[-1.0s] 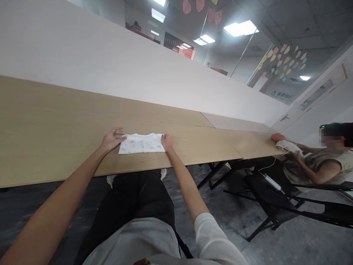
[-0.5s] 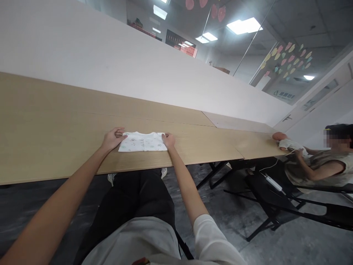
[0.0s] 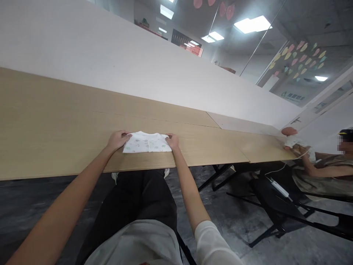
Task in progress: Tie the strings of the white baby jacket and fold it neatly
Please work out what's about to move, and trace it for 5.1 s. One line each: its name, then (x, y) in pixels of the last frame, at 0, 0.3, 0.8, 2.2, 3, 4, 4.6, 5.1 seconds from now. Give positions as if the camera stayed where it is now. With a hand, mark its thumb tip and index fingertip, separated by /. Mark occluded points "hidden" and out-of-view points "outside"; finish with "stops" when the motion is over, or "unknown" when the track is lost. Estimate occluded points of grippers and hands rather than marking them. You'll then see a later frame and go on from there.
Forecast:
white patterned baby jacket: (147, 143) (146, 144) (147, 145) (147, 145) (150, 121) (143, 147) stops
left hand: (131, 136)/(130, 136) (131, 135)/(131, 136) (133, 136)/(133, 136) (131, 136)/(133, 137) (133, 101)/(130, 103) unknown
right hand: (167, 138)/(165, 135) (167, 137)/(166, 136) (166, 138)/(165, 137) (166, 138)/(165, 137) (176, 114)/(177, 116) (180, 139)/(180, 137) (185, 136)/(187, 137) (186, 134)/(186, 136)

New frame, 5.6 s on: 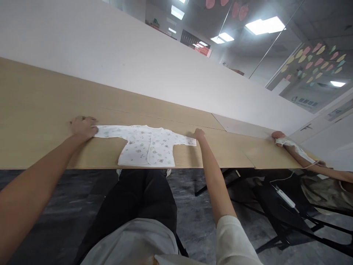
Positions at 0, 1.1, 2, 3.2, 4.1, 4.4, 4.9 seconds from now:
left hand: (99, 126)/(96, 120) (152, 133)/(153, 133) (153, 133)/(154, 134) (152, 140)/(152, 140) stops

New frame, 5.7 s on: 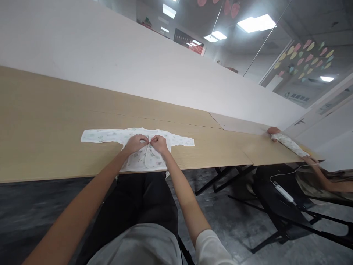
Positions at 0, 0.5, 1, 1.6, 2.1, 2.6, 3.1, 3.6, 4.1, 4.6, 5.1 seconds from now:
left hand: (149, 142)/(148, 143) (149, 142)/(150, 141) (148, 142)/(148, 143) (146, 152)/(147, 154) (149, 151)/(149, 153) (145, 143)/(146, 144) (145, 137)/(150, 133) (148, 135)/(150, 134) stops
right hand: (152, 143)/(150, 141) (149, 140)/(150, 139) (155, 142)/(154, 139) (150, 152)/(149, 153) (152, 147)/(148, 147) (155, 145)/(155, 143) (147, 135)/(150, 136) (152, 135)/(151, 135) (152, 136)/(149, 134) stops

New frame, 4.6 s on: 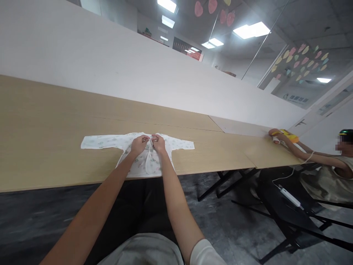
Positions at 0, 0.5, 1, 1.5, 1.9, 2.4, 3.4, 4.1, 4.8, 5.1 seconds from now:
left hand: (148, 139)/(149, 139) (149, 139)/(150, 140) (147, 139)/(149, 140) (145, 142)/(146, 142) (148, 146)/(149, 147) (148, 147)/(150, 146) (151, 144)/(150, 145) (149, 145)/(149, 146) (144, 146)/(148, 148) (143, 149)/(147, 151)
right hand: (153, 140)/(150, 136) (151, 141)/(149, 136) (150, 141)/(149, 137) (153, 142)/(148, 141) (150, 143)/(147, 143) (149, 145)/(147, 143) (153, 145)/(151, 139) (151, 147)/(152, 141) (152, 147)/(151, 144) (150, 148)/(150, 146)

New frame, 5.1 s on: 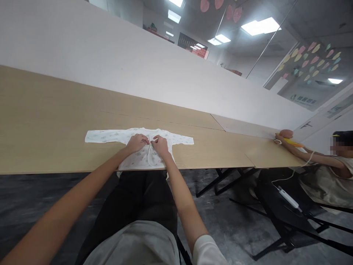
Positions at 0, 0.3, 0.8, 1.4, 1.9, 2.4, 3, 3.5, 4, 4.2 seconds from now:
left hand: (144, 143)/(149, 146) (148, 149)/(153, 150) (152, 150)/(152, 151) (152, 149)/(151, 150) (151, 150)/(150, 151) (150, 150)/(149, 152) (150, 148)/(154, 147) (151, 147)/(151, 146) (145, 141)/(147, 138) (134, 135)/(132, 131)
right hand: (151, 143)/(152, 141) (151, 151)/(151, 147) (154, 150)/(153, 145) (154, 150)/(152, 145) (154, 152)/(152, 147) (154, 151)/(153, 148) (154, 151)/(150, 151) (150, 159)/(146, 159) (160, 145)/(157, 146) (171, 135)/(170, 133)

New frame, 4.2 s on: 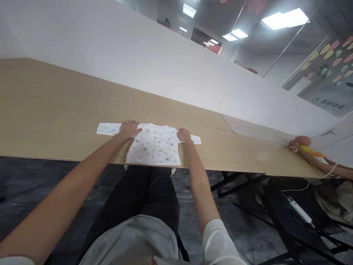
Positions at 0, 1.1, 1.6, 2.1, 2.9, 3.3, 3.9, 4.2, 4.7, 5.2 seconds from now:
white patterned baby jacket: (154, 144) (164, 123) (159, 144) stops
left hand: (142, 130)/(140, 125) (136, 117)/(129, 116) (109, 148)/(120, 143) (106, 141)/(108, 133) (105, 141)/(107, 134) (105, 140)/(107, 134) (105, 141)/(107, 134) (105, 142)/(107, 134) (105, 141)/(107, 134) (103, 135)/(103, 132)
right hand: (178, 133)/(177, 130) (196, 123)/(197, 124) (201, 152)/(198, 150) (206, 150)/(205, 147) (207, 151)/(207, 146) (211, 148)/(208, 147) (181, 134)/(179, 132) (151, 144)/(148, 141) (151, 143)/(147, 138) (146, 148)/(144, 150)

